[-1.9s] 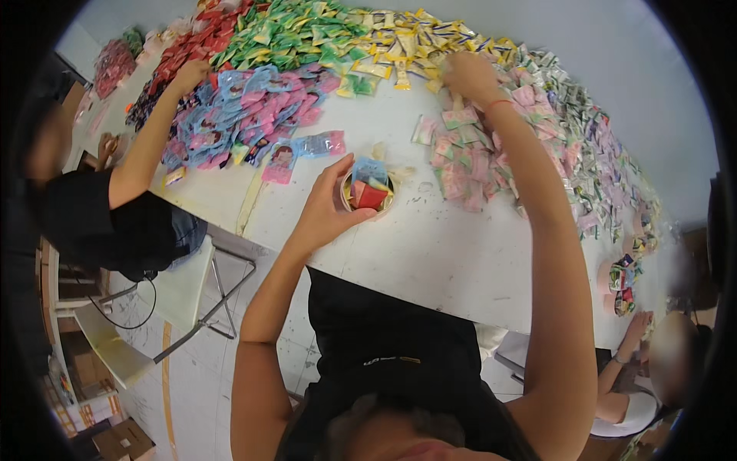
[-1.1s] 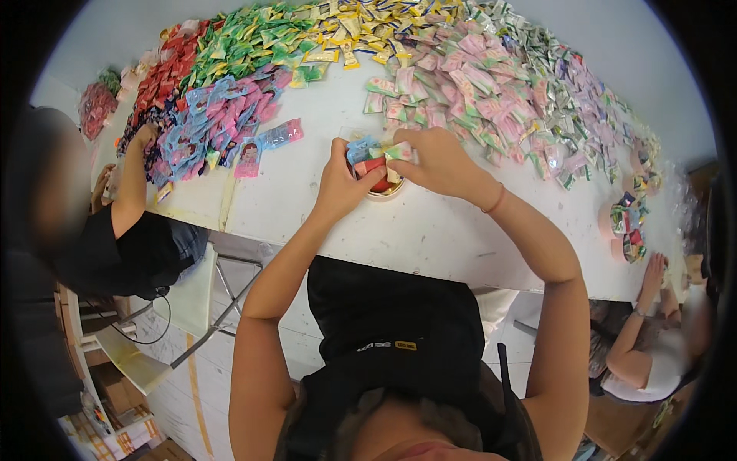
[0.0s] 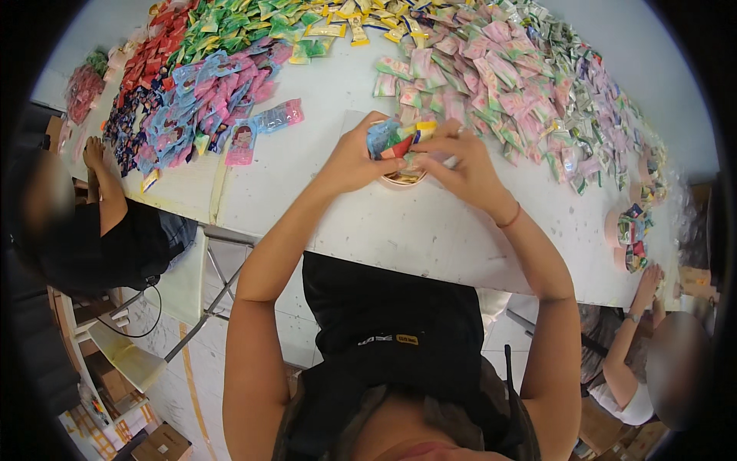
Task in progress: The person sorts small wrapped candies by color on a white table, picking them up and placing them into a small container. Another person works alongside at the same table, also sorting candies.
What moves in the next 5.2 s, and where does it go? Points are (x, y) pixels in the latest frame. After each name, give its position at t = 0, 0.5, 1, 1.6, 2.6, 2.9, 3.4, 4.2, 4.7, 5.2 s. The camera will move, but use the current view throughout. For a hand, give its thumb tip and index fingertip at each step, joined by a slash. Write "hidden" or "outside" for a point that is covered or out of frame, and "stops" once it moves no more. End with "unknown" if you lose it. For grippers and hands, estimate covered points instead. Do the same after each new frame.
small pink candy cup: (401, 159) (400, 160) (403, 164) (401, 159) (630, 215) stops
small pink candy cup: hidden hidden hidden hidden hidden hidden hidden (286, 178) (304, 194) (336, 199)
white and green wrapped candy: (415, 161) (431, 175) (434, 157) (395, 180) hidden hidden hidden hidden hidden hidden
left hand: (404, 166)/(394, 132) (392, 178)/(398, 131) (408, 166)/(399, 141) (400, 161)/(399, 133) (381, 163)/(384, 145) (377, 218)/(381, 209) (359, 241)/(362, 236) (280, 195)/(253, 141) (313, 206)/(297, 160) (347, 202)/(317, 179)
right hand: (425, 160)/(421, 151) (412, 174)/(407, 166) (418, 164)/(429, 140) (390, 192)/(398, 181) (614, 194)/(623, 185) (593, 145)/(596, 138) (572, 196)/(579, 179) (556, 148)/(557, 129) (350, 29)/(363, 28) (353, 50)/(354, 32)

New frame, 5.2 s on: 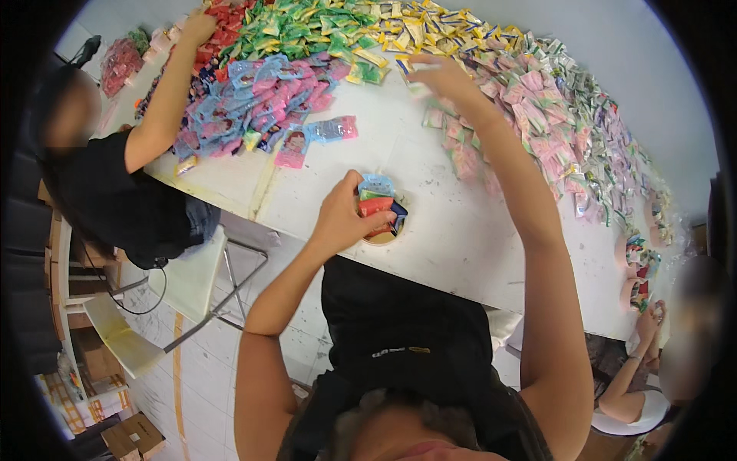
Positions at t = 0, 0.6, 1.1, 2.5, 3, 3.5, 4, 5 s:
small pink candy cup: (380, 214) (444, 221) (444, 218) (453, 221) (454, 224) (451, 223) (447, 215) (624, 279)
lilac wrapped candy: hidden (477, 228) (485, 234) (491, 233) (503, 231) (512, 230) hidden hidden
white and green wrapped candy: hidden hidden (464, 234) (469, 226) (461, 224) (456, 224) (447, 215) hidden
yellow wrapped candy: (409, 69) (458, 221) (468, 211) hidden (471, 207) (465, 208) hidden hidden
left hand: (391, 218)/(364, 193) (460, 216)/(437, 196) (451, 223)/(434, 190) (463, 242)/(450, 203) (452, 235)/(450, 203) (453, 233)/(448, 206) (444, 231)/(444, 201) (447, 257)/(452, 242)
right hand: (411, 79)/(412, 63) (458, 231)/(472, 217) (472, 247)/(480, 220) (483, 245)/(471, 242) (487, 228)/(491, 190) (507, 240)/(513, 220) (474, 250)/(470, 245) (621, 211)/(626, 203)

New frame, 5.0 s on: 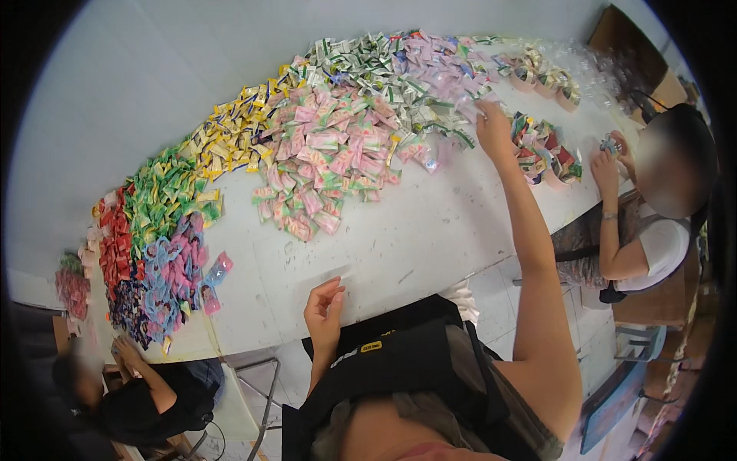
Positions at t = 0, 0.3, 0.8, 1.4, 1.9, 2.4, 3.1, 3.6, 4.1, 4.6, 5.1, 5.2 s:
small pink candy cup: hidden hidden hidden (248, 299) (255, 298) (309, 269) (312, 268) (315, 271) (318, 268) (320, 267) (312, 266) (311, 267)
white and green wrapped candy: hidden hidden hidden (331, 139) (249, 153) (327, 280) (311, 269) (318, 276) (325, 271) (323, 269) hidden hidden
yellow wrapped candy: hidden hidden hidden hidden hidden (309, 281) (310, 254) (305, 272) (307, 265) stops
lilac wrapped candy: hidden hidden hidden hidden hidden hidden hidden hidden (349, 282) (352, 277) (324, 273) (323, 277)
left hand: (340, 297)/(336, 284) (325, 305)/(322, 296) (306, 307)/(302, 298) (250, 332)/(246, 330) (260, 308)/(246, 268) (313, 268)/(297, 252) (317, 266)/(298, 250) (316, 278)/(300, 259) (316, 269)/(300, 255) (317, 268)/(303, 257) (317, 267)/(305, 255) (319, 273)/(303, 253)
right hand: (479, 116)/(478, 106) (469, 116)/(469, 107) (432, 161)/(440, 139) (320, 157)/(320, 133) (251, 166)/(249, 153) (314, 288)/(313, 276) (311, 276)/(311, 256) (322, 266)/(317, 264) (343, 267)/(333, 258) (357, 278)/(344, 264) (329, 280)/(323, 280) (332, 274)/(320, 275)

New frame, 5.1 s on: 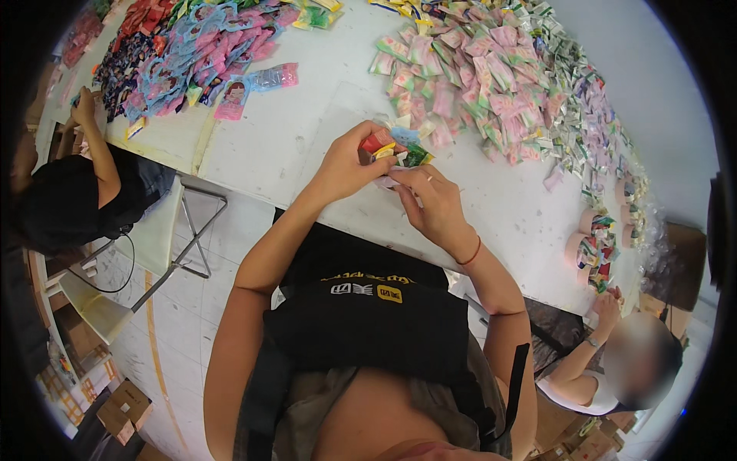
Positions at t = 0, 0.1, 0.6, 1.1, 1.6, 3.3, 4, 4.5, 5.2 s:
small pink candy cup: (391, 159) (392, 160) (398, 164) (397, 160) (395, 166) (415, 170) (427, 175) (556, 269) (586, 269)
left hand: (395, 163)/(388, 140) (394, 171)/(391, 138) (378, 166)/(383, 134) (381, 168)/(378, 116) (367, 172)/(363, 139) (390, 155)/(399, 150) (411, 161)/(427, 125) (435, 196)/(446, 181) (231, 167)/(216, 128)
right hand: (398, 187)/(398, 184) (403, 183)/(397, 175) (416, 179)/(414, 162) (450, 137)/(438, 123) (418, 186)/(408, 179) (419, 199)/(424, 189) (397, 197)/(450, 143) (538, 259)/(573, 274) (493, 177)/(509, 157)

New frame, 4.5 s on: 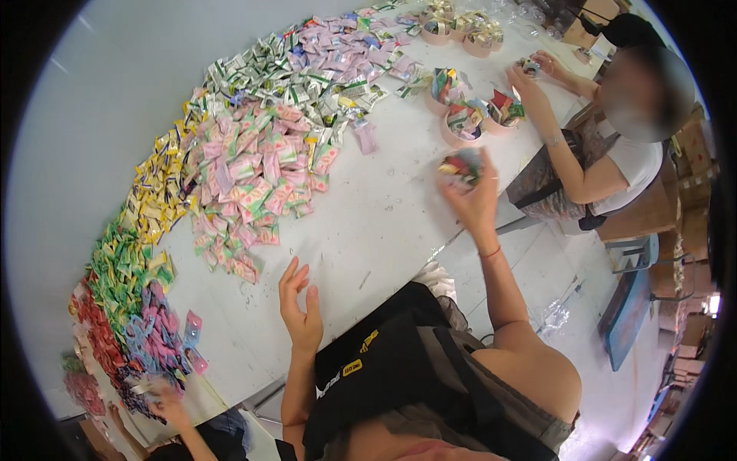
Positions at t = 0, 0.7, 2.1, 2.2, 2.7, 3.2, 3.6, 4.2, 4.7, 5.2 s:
small pink candy cup: (462, 172) (488, 123) stops
small pink candy cup: hidden (227, 363) (282, 321) (287, 314) (284, 318) (294, 306) (296, 302) (303, 295) stops
white and green wrapped candy: hidden hidden (348, 111) (357, 113) (341, 168) (323, 240) (309, 304) (300, 309) (291, 313) (297, 302)
lilac wrapped candy: hidden hidden hidden hidden (366, 67) (325, 178) (297, 310) (290, 306) (286, 300) (286, 298)
yellow wrapped candy: hidden hidden hidden hidden hidden (355, 190) (320, 301) (316, 303) (294, 297) (305, 300)
left hand: (308, 288)/(304, 270) (234, 389)/(205, 382) (289, 320)/(262, 312) (292, 316)/(266, 307) (298, 325)/(258, 301) (300, 307)/(279, 308) (301, 318)/(276, 299) (300, 302)/(276, 285) (312, 305)/(275, 293) (309, 303)/(272, 288)
right hand: (443, 186)/(480, 149) (326, 217)/(306, 202) (335, 124)/(340, 106) (352, 122)/(361, 103) (362, 70)/(375, 63) (318, 174)/(321, 168) (308, 310)/(299, 301) (296, 320)/(302, 302) (288, 309)/(284, 289) (308, 304)/(291, 296)

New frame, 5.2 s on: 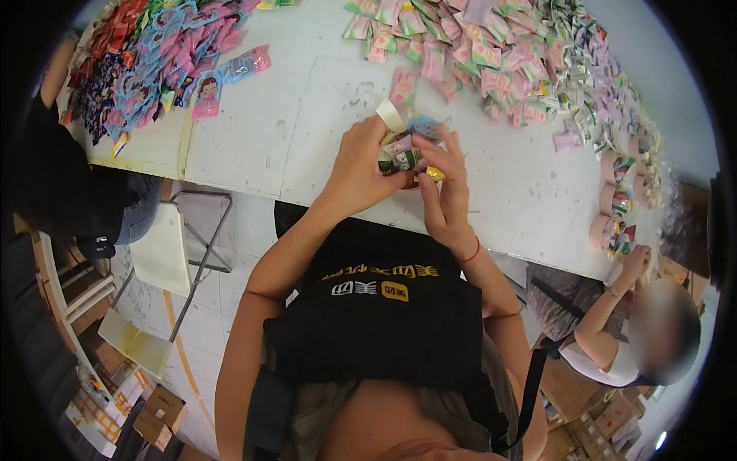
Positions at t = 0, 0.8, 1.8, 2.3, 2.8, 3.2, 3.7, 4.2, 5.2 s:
small pink candy cup: (408, 156) (405, 166) (605, 215) stops
yellow wrapped candy: (434, 174) (400, 194) hidden hidden hidden hidden hidden hidden hidden
lilac wrapped candy: hidden hidden (549, 138) (570, 136) stops
yellow wrapped candy: hidden hidden (534, 88) (534, 88) (534, 88) (526, 83) (551, 111) (518, 116) (504, 137)
bunch of pink and green candies: hidden hidden (403, 58) (403, 58) (403, 58) (403, 58) (403, 58) (415, 39) (392, 5)
left hand: (410, 173)/(401, 124) (392, 170)/(395, 133) (406, 178)/(410, 161) (412, 184)/(416, 167) (415, 185)/(419, 168) (415, 182)/(420, 167) (416, 186)/(421, 169) (446, 115)/(441, 36) outside
right hand: (425, 179)/(430, 157) (391, 212)/(416, 158) (567, 119)/(576, 120) (553, 155)/(558, 141) (534, 147)/(544, 147) (529, 96)/(527, 74) (547, 123)/(556, 104) (502, 116)/(520, 111) (487, 138)/(484, 135)

